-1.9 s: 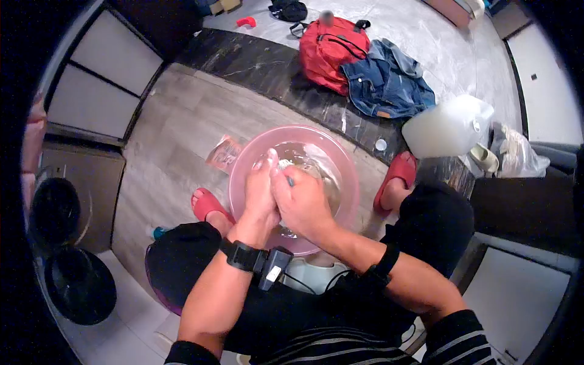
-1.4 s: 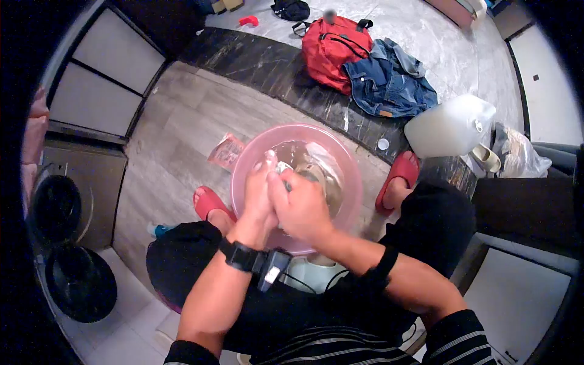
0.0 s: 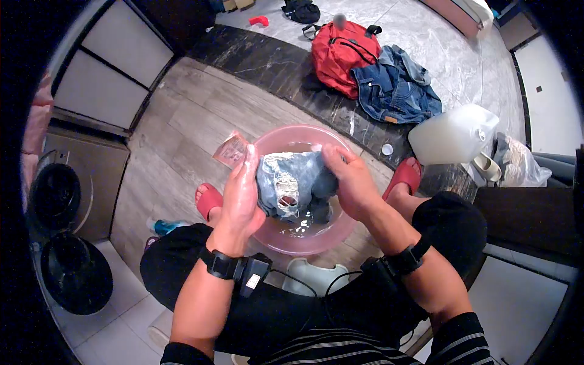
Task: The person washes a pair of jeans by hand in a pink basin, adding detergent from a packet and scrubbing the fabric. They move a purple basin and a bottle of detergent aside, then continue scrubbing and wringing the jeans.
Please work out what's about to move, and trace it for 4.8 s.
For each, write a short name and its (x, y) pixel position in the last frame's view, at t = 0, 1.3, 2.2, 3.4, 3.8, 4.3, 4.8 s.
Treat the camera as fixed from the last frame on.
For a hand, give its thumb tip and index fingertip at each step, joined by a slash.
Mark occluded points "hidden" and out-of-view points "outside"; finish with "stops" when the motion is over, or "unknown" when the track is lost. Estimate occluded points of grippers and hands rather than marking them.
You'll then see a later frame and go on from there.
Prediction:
ripped light blue jeans: (294, 185) (313, 193) (313, 183) (319, 187) (303, 181) (307, 187) (311, 191)
left hand: (248, 146)/(279, 147) (302, 152)/(316, 167) (298, 154)/(303, 152) (309, 160)/(323, 169) (200, 138)/(254, 127) (185, 141)/(253, 121) (71, 253)/(73, 226)
right hand: (321, 148)/(313, 159) (316, 137)/(314, 148) (347, 127)/(333, 142) (323, 142)/(317, 153) (331, 140)/(325, 149) (328, 148)/(325, 156) (330, 146)/(326, 155)

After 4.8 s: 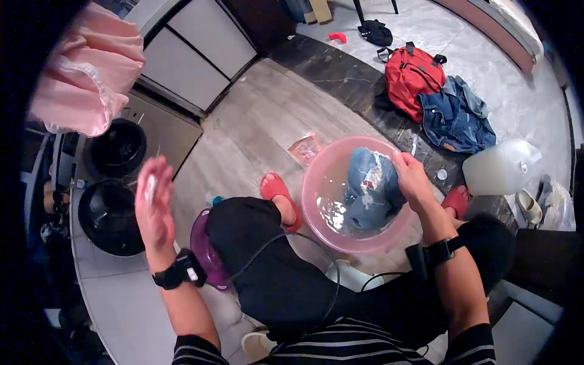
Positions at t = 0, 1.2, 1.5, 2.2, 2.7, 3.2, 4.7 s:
ripped light blue jeans: (372, 188) (367, 198) (366, 200) (366, 200) (370, 201) (363, 205) (362, 209)
left hand: (147, 177)/(154, 160) (272, 326)/(273, 326) (277, 341)/(278, 337) (283, 345)/(286, 347) (286, 347)/(288, 346) (214, 336)/(216, 333) (285, 339)/(282, 343)
right hand: (394, 152)/(390, 161) (379, 161)/(378, 167) (379, 160)/(378, 167) (378, 163)/(377, 170) (381, 164)/(384, 168) (385, 166)/(383, 169) (381, 176)/(382, 180)

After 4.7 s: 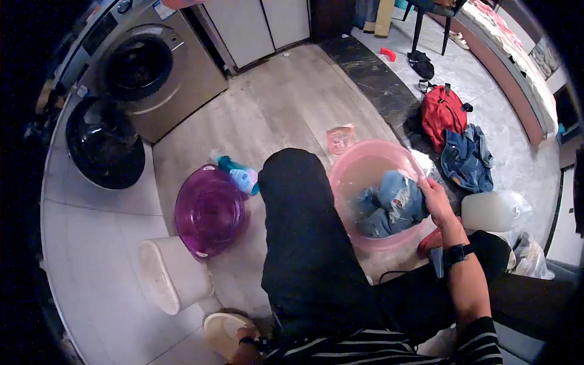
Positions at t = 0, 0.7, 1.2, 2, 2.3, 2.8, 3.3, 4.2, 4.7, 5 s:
purple plastic basin: (212, 211) (212, 211) (209, 206) (184, 199) (183, 174) (240, 126) (281, 134) (287, 141) stops
left hand: (255, 326)/(250, 330) (256, 305)/(250, 305) (244, 215)/(236, 211) (172, 184)/(171, 187) (148, 160)/(150, 161) (199, 137)/(208, 133) (257, 162)/(262, 161) (250, 174)/(225, 177) (241, 181)/(242, 187) (242, 177)/(238, 177)

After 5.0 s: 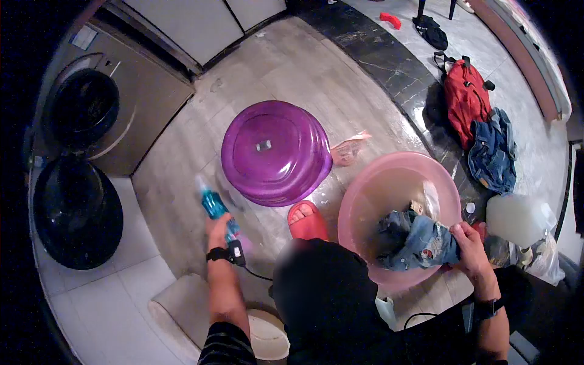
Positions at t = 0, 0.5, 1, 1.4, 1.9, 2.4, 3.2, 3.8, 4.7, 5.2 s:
ripped light blue jeans: (418, 241) (419, 241) (421, 243) (428, 251) (439, 259) (453, 263) (410, 220) (386, 235) (459, 256) (463, 223)
teal detergent bottle: (220, 214) (268, 133) (270, 134) (266, 137) stops
left hand: (231, 216)/(227, 215) (267, 147)/(265, 118) (266, 156)/(248, 125) (245, 264)/(246, 255) (254, 339)/(250, 321) (549, 303)/(541, 242) (403, 203)/(391, 188) (372, 206)/(365, 205) (476, 235)/(471, 226) (459, 197)/(461, 213)
right hand: (457, 226)/(450, 235) (455, 227)/(449, 236) (456, 229)/(451, 235) (460, 233)/(453, 237) (467, 232)/(456, 235) (478, 233)/(464, 236) (427, 201)/(437, 194) (404, 210)/(408, 202) (478, 239)/(477, 227) (465, 229)/(463, 219)

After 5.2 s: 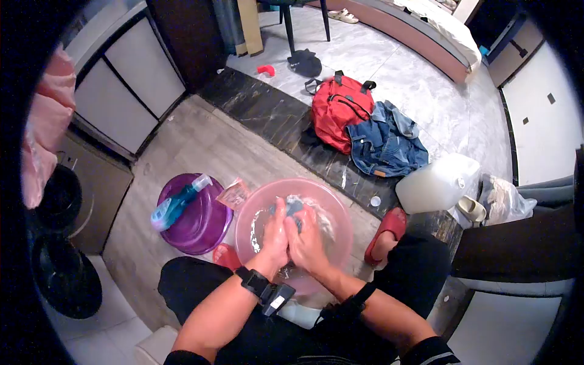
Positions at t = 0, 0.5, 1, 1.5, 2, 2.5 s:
ripped light blue jeans: (294, 217) (280, 218) (286, 229) (307, 239) (367, 264) (318, 229)
left hand: (279, 200)/(298, 210) (269, 199)/(289, 205) (268, 198)/(288, 201) (283, 202)/(301, 201) (368, 248)/(374, 254) (277, 184)/(296, 193)
right hand: (286, 220)/(294, 214) (282, 229)/(285, 209) (297, 220)/(295, 206) (332, 196)/(323, 204) (385, 178)/(354, 196) (328, 208)/(326, 198)

